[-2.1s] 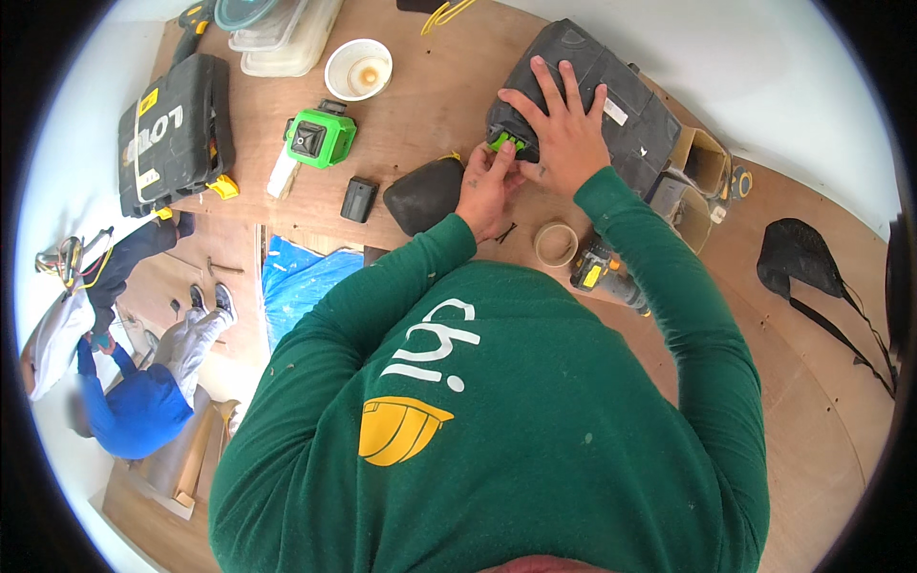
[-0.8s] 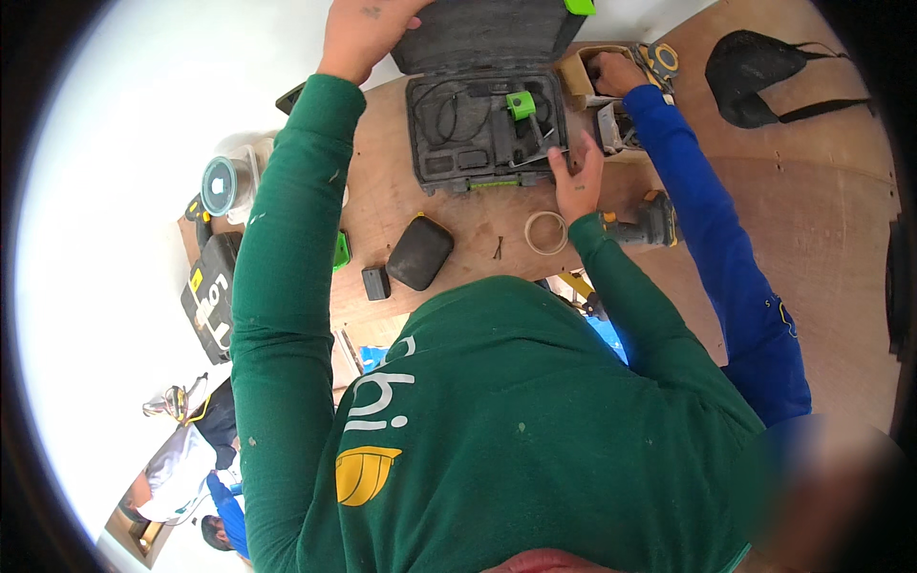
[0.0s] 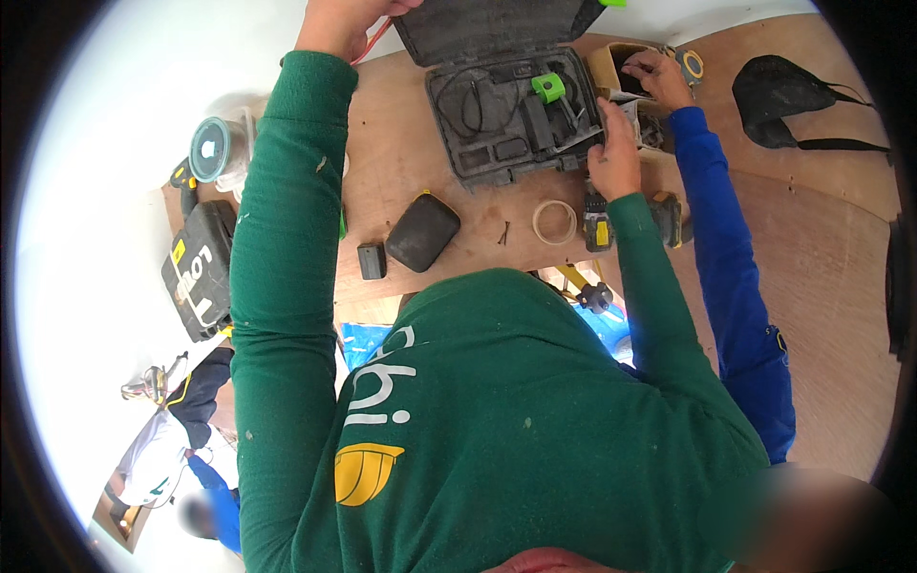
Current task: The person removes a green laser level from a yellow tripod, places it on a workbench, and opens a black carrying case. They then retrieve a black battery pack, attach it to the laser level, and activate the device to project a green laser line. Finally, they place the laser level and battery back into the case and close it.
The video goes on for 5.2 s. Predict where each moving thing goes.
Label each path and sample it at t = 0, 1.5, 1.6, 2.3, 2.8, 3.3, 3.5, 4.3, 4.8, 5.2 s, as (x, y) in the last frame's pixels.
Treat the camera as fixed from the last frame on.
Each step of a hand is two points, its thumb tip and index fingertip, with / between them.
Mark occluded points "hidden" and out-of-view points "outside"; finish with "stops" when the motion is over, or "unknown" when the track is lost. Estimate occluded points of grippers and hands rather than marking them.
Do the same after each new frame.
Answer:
black battery pack: hidden (486, 126) (483, 129) (379, 297) (322, 411) (317, 413) (310, 408) (332, 372) (329, 381) (272, 409)
black battery pack: (371, 261) (371, 261) (371, 261) (371, 261) (369, 259) (368, 258) (369, 252) (514, 151) stops
black charger with cable: (507, 73) (526, 46) (537, 44) hidden (324, 357) (290, 372) (278, 362) (292, 320) (276, 333) (223, 381)
left hand: outside (493, 131)/(485, 122) (456, 114)/(457, 109) (542, 277)/(530, 242) (312, 387)/(324, 359) (293, 392)/(307, 365) (280, 385)/(295, 354) (298, 341)/(314, 309) (283, 357)/(296, 320) (232, 403)/(233, 365)
right hand: (599, 141)/(598, 105) (516, 55)/(521, 34) (519, 54)/(520, 36) unknown

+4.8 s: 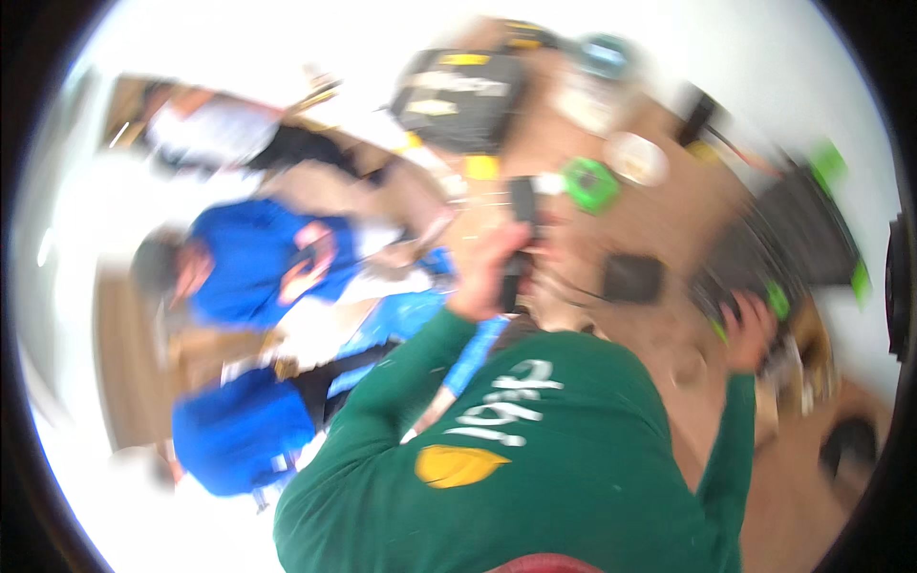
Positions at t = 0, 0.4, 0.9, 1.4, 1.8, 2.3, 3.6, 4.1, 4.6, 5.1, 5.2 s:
black battery pack: (512, 282) (438, 235) (487, 260) (533, 301) (548, 310) (542, 318) (515, 244) (548, 273) (582, 284) (589, 295) (597, 296)
black charger with cable: (523, 203) (433, 164) (513, 193) (569, 229) (586, 241) (574, 248) (497, 184) (581, 210) (603, 217) (596, 229) (600, 227)
left hand: (523, 226)/(546, 219) (418, 184)/(463, 169) (485, 201)/(527, 202) (547, 239)/(573, 247) (567, 256)/(584, 256) (560, 258)/(581, 271) (490, 191)/(526, 197) (561, 215)/(588, 226) (593, 225)/(612, 234) (596, 243)/(611, 251) (600, 242)/(613, 249)
right hand: (729, 310)/(737, 293) (733, 330)/(742, 314) (615, 287)/(614, 251) (625, 298)/(634, 267) (679, 348)/(688, 332) (855, 283)/(874, 275) (666, 300)/(670, 274) (636, 334)/(641, 324) (649, 341)/(652, 329) (672, 328)/(678, 318) (665, 325)/(668, 316)

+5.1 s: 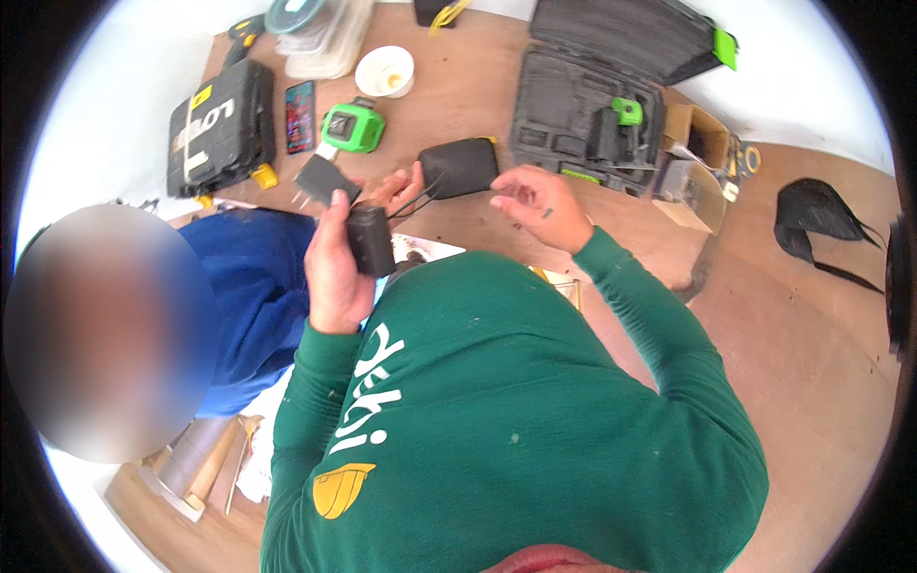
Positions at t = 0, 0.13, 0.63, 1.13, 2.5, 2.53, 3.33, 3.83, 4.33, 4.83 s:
green laser level: (352, 127) (352, 127) (352, 127) (352, 127) (352, 127) (352, 127) (352, 127) (348, 118) (266, 130) (335, 149)
black battery pack: (370, 239) (380, 233) (407, 223) (513, 163) (527, 172) (526, 173) (524, 175) (467, 175) (375, 141) (387, 144)
black charger with cable: (325, 180) (331, 174) (365, 160) (361, 162) (406, 182) (407, 182) (385, 158) (385, 158) (385, 158) hidden
left hand: (337, 192)/(366, 183) (343, 186)/(369, 179) (372, 179)/(387, 168) (375, 179)/(391, 167) (411, 200)/(394, 194) (409, 198)/(393, 193) (364, 153)/(308, 124) (356, 119)/(329, 99) (209, 155)/(266, 96) (322, 210)/(347, 138)
right hand: (496, 203)/(498, 188) (480, 208)/(482, 195) (420, 242)/(423, 222) (519, 185)/(515, 146) (536, 153)/(507, 153) (538, 153)/(506, 153) (548, 157)/(514, 138) (497, 145)/(448, 130) (386, 164)/(381, 94) (406, 180)/(379, 85)

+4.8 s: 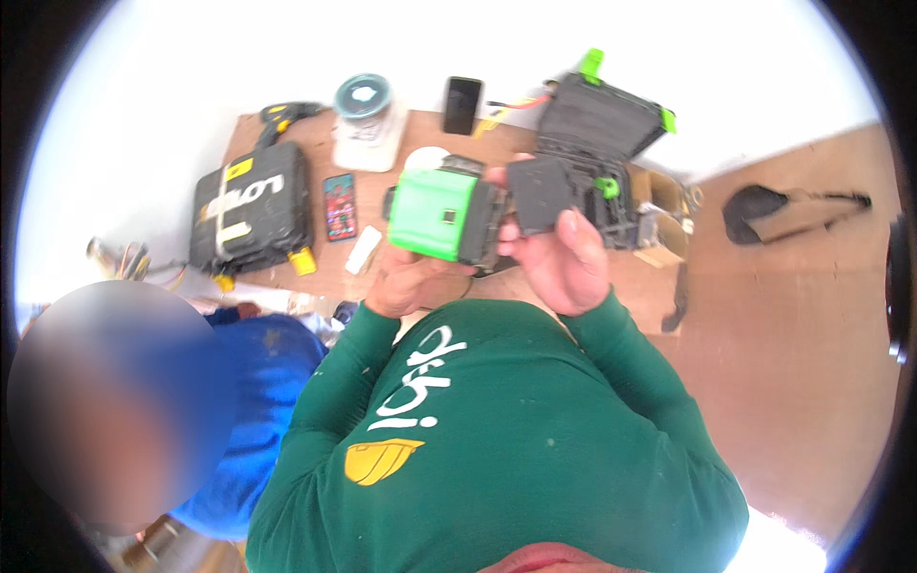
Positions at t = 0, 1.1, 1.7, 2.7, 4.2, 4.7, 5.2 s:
green laser level: (444, 215) (443, 212) (447, 206) (436, 185) (467, 147) (467, 148) (492, 135)
black battery pack: (540, 195) (504, 192) (503, 188) (488, 174) (535, 149) (534, 153) (563, 141)
left hand: (437, 264)/(443, 210) (458, 256)/(410, 176) (463, 249)/(418, 169) (405, 173)/(428, 153) (476, 203)/(397, 121) (467, 195)/(388, 122) (493, 237)/(391, 119)
right hand: (567, 211)/(521, 161) (507, 165)/(495, 183) (496, 173)/(487, 193) (473, 231)/(466, 130) (481, 216)/(533, 97) (475, 214)/(533, 101) (500, 209)/(552, 95)

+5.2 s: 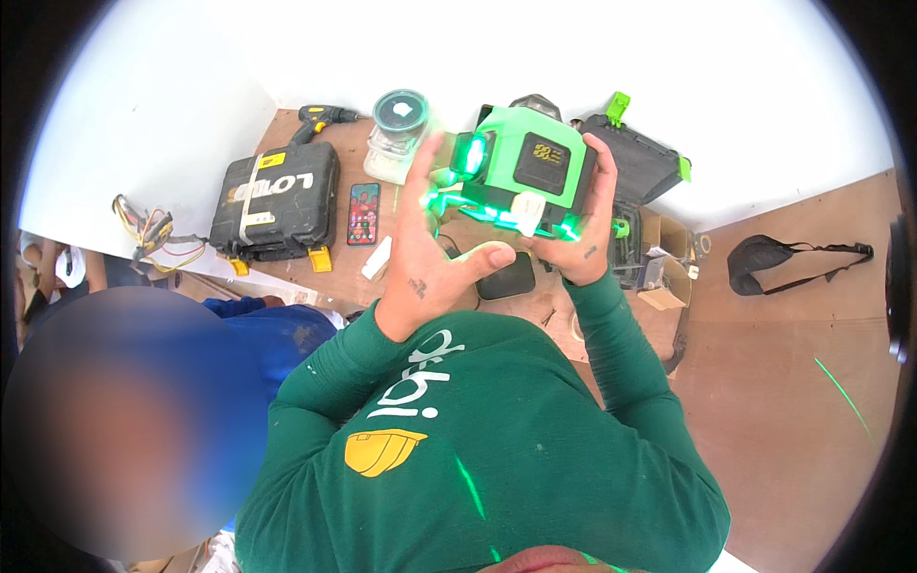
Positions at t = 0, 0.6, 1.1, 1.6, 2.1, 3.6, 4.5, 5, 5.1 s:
green laser level: (524, 165) (509, 177) (508, 178) (505, 178) (503, 180) (495, 170) stops
black battery pack: (586, 178) (595, 199) (591, 200) (582, 201) (581, 203) (478, 177) (475, 182) (481, 185) (481, 185)
left hand: (515, 254)/(438, 136) (506, 227)/(451, 137) (505, 227)/(441, 139) (501, 228)/(446, 144) (495, 229)/(441, 146) (483, 208)/(459, 138) stops
right hand: (523, 233)/(581, 135) (516, 237)/(579, 144) (517, 238)/(574, 144) (513, 241)/(569, 145) (513, 242)/(567, 149) (512, 221)/(543, 139) stops

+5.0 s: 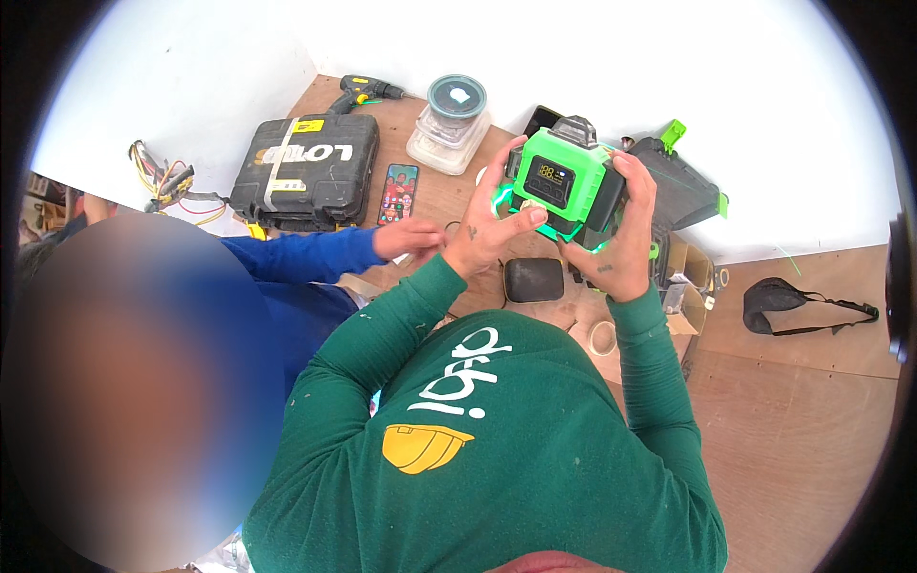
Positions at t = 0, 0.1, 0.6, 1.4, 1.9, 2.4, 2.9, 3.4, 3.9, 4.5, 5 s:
green laser level: (560, 180) (560, 180) (545, 189) (559, 223) (543, 224) (521, 205) (523, 204) (529, 210) (537, 220) (522, 201) (538, 201)
black battery pack: (608, 202) (607, 202) (608, 209) (630, 231) (647, 273) (560, 307) (567, 310) stops
black battery pack: hidden hidden hidden hidden hidden hidden (595, 246) (639, 218) (613, 198) (578, 209) (593, 214)
left hand: (546, 215)/(524, 138) (545, 214)/(524, 138) (531, 219)/(523, 161) (541, 241)/(543, 196) (518, 238)/(523, 197) (502, 226)/(490, 173) (509, 233)/(490, 174) (524, 244)/(486, 173) (536, 265)/(489, 172) (519, 235)/(476, 168) (539, 237)/(490, 158)
right hand: (567, 230)/(617, 157) (566, 230)/(616, 157) (547, 244)/(600, 167) (583, 264)/(611, 193) (621, 293)/(636, 256) (544, 322)/(565, 295) (576, 268)/(610, 244) (646, 224)/(652, 179) (613, 189)/(609, 154) (535, 265)/(595, 160) (553, 257)/(595, 170)

